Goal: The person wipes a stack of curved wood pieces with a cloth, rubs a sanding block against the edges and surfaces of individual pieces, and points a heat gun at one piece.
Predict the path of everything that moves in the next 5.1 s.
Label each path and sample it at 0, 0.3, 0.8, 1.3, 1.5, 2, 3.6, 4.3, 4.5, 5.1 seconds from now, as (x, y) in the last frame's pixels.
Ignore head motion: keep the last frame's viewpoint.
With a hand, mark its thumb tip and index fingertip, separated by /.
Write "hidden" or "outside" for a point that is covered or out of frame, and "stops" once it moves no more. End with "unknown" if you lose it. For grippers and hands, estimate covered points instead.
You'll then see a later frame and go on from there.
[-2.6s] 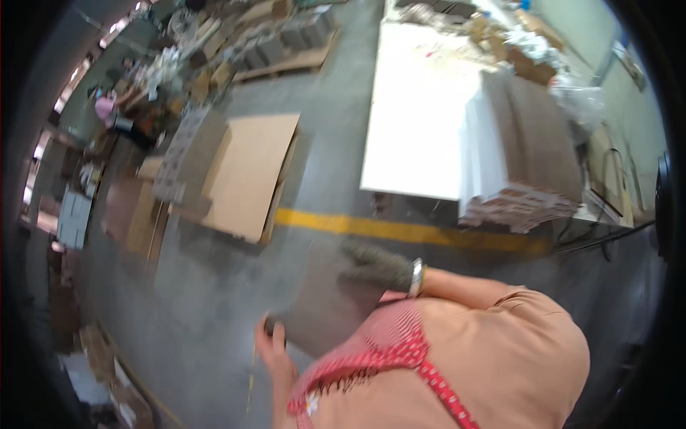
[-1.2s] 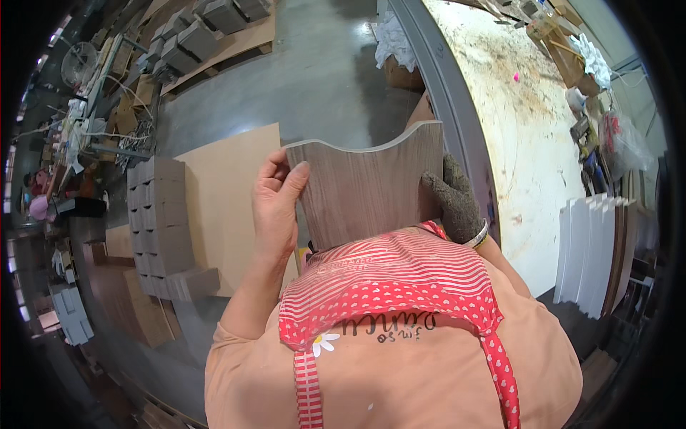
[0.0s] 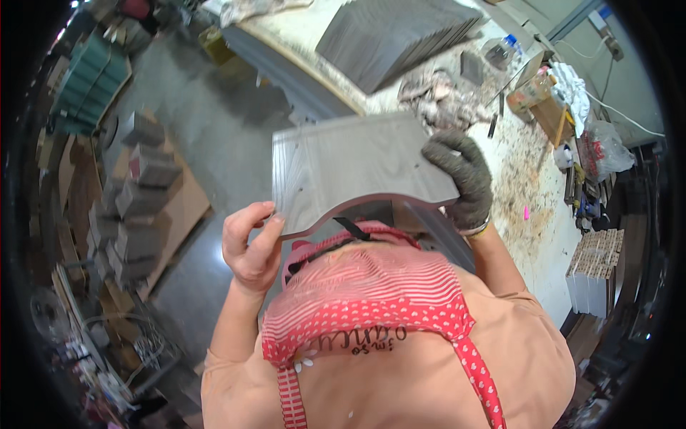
curved grey-brown wood piece: (359, 169) (322, 113) (348, 54) (351, 52) (354, 56) (363, 64) (360, 51) stops
stack of curved wood pieces: (394, 36) (394, 36) (394, 36) (394, 36) (394, 36) (416, 36) (414, 19) (415, 26) (417, 31) (411, 25)
left hand: (276, 220)/(279, 215) (261, 120)/(259, 103) (339, 32)/(342, 26) (348, 37)/(344, 21) (349, 40)/(347, 25) (356, 50)/(361, 27) (372, 6)/(387, 6) outside (446, 11)/(446, 6) outside
right hand: (425, 180)/(429, 149) (395, 143)/(385, 120) (387, 86)/(398, 93) (382, 91)/(393, 91) (396, 91)/(414, 95) (393, 106)/(413, 113) (430, 45)/(449, 60) (429, 48)/(448, 60) (430, 53)/(447, 65) (428, 46)/(448, 56)

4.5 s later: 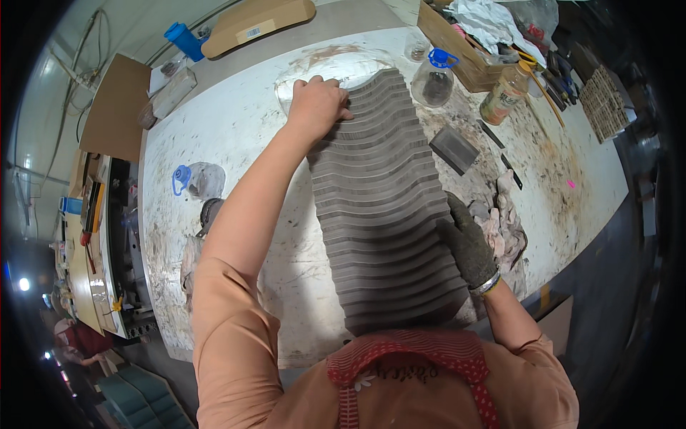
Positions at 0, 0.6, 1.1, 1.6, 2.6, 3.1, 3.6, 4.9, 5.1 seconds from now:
curved grey-brown wood piece: (407, 315) (407, 315) (405, 325) (382, 348) (382, 348) (382, 348) (382, 348) hidden hidden
stack of curved wood pieces: (378, 196) (380, 213) (383, 213) (384, 202) stops
small grey-white sanding block: (215, 298) (215, 298) (215, 298) (215, 298) (243, 305) (255, 262) (232, 241) (217, 205) (225, 204)
flat stained cloth: (191, 268) (191, 268) (191, 268) (191, 268) (191, 268) (222, 317) (221, 308) stops
thin metal blade: (208, 232) (208, 232) (208, 232) (208, 232) (208, 232) (208, 232) (211, 226) (193, 226) (193, 227)
left hand: (347, 114)/(336, 106) (287, 245)/(290, 230) (366, 317)/(344, 294) (355, 318)/(331, 292) (234, 310)/(246, 299) (200, 254)/(200, 248) (208, 224)/(206, 218) (192, 222)/(197, 229) (191, 225)/(196, 233)
right hand: (438, 221)/(446, 194) (432, 220)/(439, 187) (422, 203)/(428, 171) (456, 209)/(469, 168) (248, 318)/(239, 305) (225, 256)/(242, 242) (232, 253)/(243, 264) (222, 216)/(219, 198) (224, 217)/(225, 200)

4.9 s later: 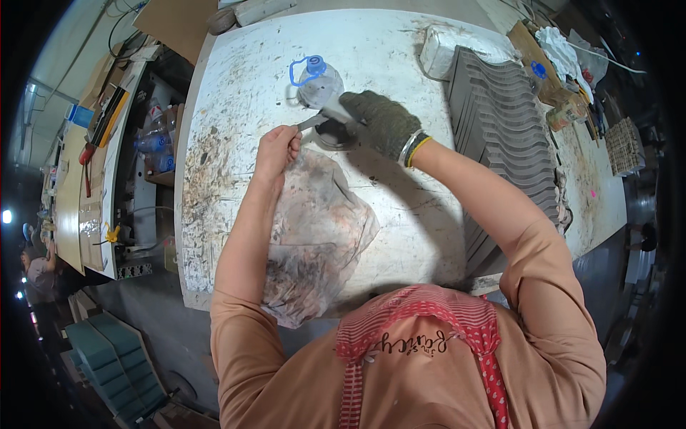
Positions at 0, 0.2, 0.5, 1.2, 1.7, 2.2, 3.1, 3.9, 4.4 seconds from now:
small grey-white sanding block: (340, 112) (349, 113) (360, 121) (342, 134) (363, 130) (361, 132) (351, 129) (359, 122) (353, 126)
thin metal blade: (311, 122) (314, 123) (326, 123) (318, 127) (336, 125) (310, 123) (323, 124) stops
left hand: (295, 123)/(299, 134) (294, 126)/(298, 136) (307, 132)/(313, 140) (303, 139)/(306, 146) (330, 134)/(320, 137) (291, 131)/(297, 140) (310, 138)/(316, 145) stops
right hand: (353, 121)/(350, 103) (354, 123)/(354, 108) (377, 110)/(358, 122) (363, 127)/(344, 140) (379, 120)/(364, 130) (377, 120)/(356, 131) (368, 118)/(351, 128) stops

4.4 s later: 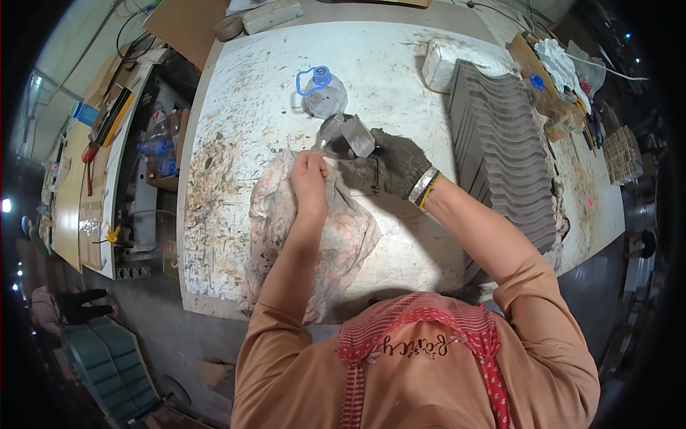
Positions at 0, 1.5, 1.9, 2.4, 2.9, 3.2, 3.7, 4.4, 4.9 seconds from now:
small grey-white sanding block: (358, 136) (362, 138) (364, 143) (372, 143) (508, 169) (526, 218) (568, 251) (508, 258) (510, 256)
thin metal blade: (330, 131) (324, 129) (321, 130) (311, 145) (320, 137) (327, 137) stops
left hand: (316, 149)/(323, 155) (318, 128)/(313, 136) (316, 128)/(312, 135) (303, 128)/(300, 137) (311, 129)/(306, 112) (395, 191)/(400, 182) (467, 259)/(461, 222) (471, 261)/(469, 222) (476, 264)/(469, 222)
right hand: (375, 125)/(357, 133) (373, 144)/(367, 126) (382, 151)/(369, 132) (378, 154)/(381, 137) (528, 191)/(495, 164) (544, 238)/(518, 194) (578, 260)/(560, 246) (504, 281)/(520, 255) (504, 275)/(524, 250)

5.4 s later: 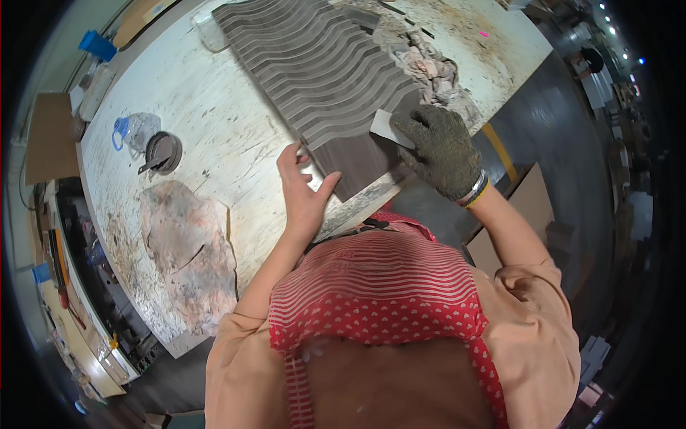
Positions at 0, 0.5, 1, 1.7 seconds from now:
small grey-white sanding block: (391, 129) (430, 92) (331, 122) (373, 118)
right hand: (408, 150)/(399, 115) (441, 114)/(437, 81) (357, 141)/(342, 104) (395, 133)/(378, 102)

